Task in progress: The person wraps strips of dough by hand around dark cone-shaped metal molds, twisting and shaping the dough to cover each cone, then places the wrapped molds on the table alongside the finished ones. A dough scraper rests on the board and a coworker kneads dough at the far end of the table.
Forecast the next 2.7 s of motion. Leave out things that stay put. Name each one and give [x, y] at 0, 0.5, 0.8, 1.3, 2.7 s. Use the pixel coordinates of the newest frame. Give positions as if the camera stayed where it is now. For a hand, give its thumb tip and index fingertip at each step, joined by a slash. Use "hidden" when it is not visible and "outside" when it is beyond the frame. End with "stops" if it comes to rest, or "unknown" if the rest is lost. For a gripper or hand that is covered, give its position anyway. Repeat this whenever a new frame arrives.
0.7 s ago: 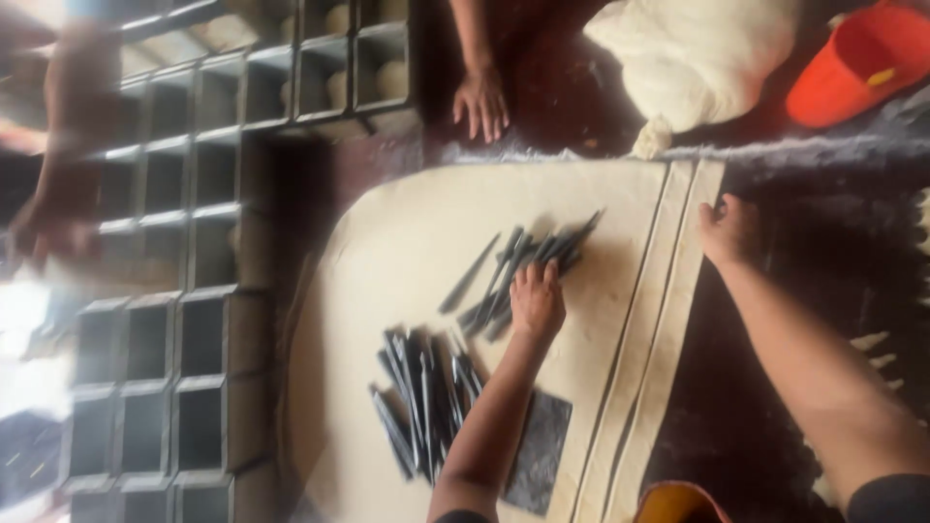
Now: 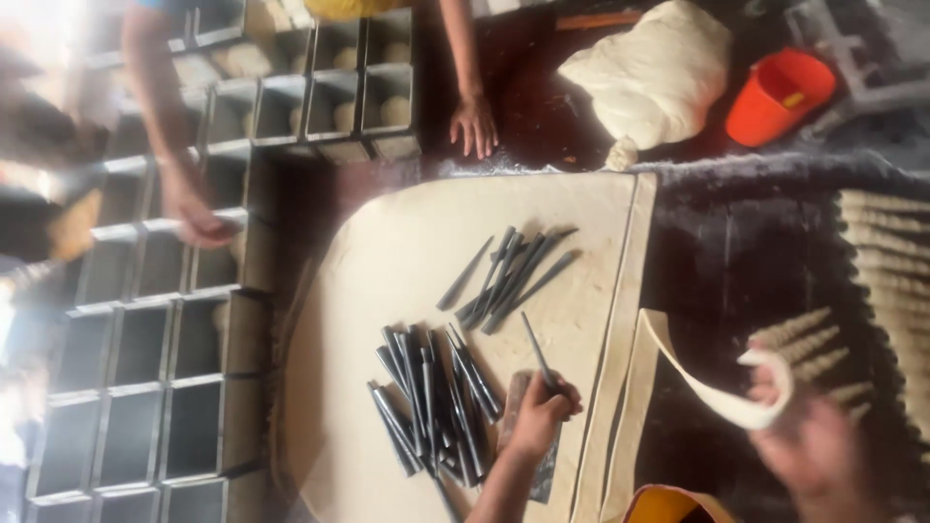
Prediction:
dark metal cone mold: [541, 359] [502, 372] [497, 381] [554, 345] [541, 409]
long strip of dough: [731, 407] [606, 402] [582, 428] outside [527, 448]
left hand: [565, 399]/[561, 382] [520, 430]/[517, 412] [512, 430]/[510, 423] [542, 376]/[551, 358] [535, 440]/[534, 438]
right hand: [796, 371]/[764, 348] [665, 386]/[655, 363] [621, 407]/[602, 392] outside [540, 426]/[532, 412]

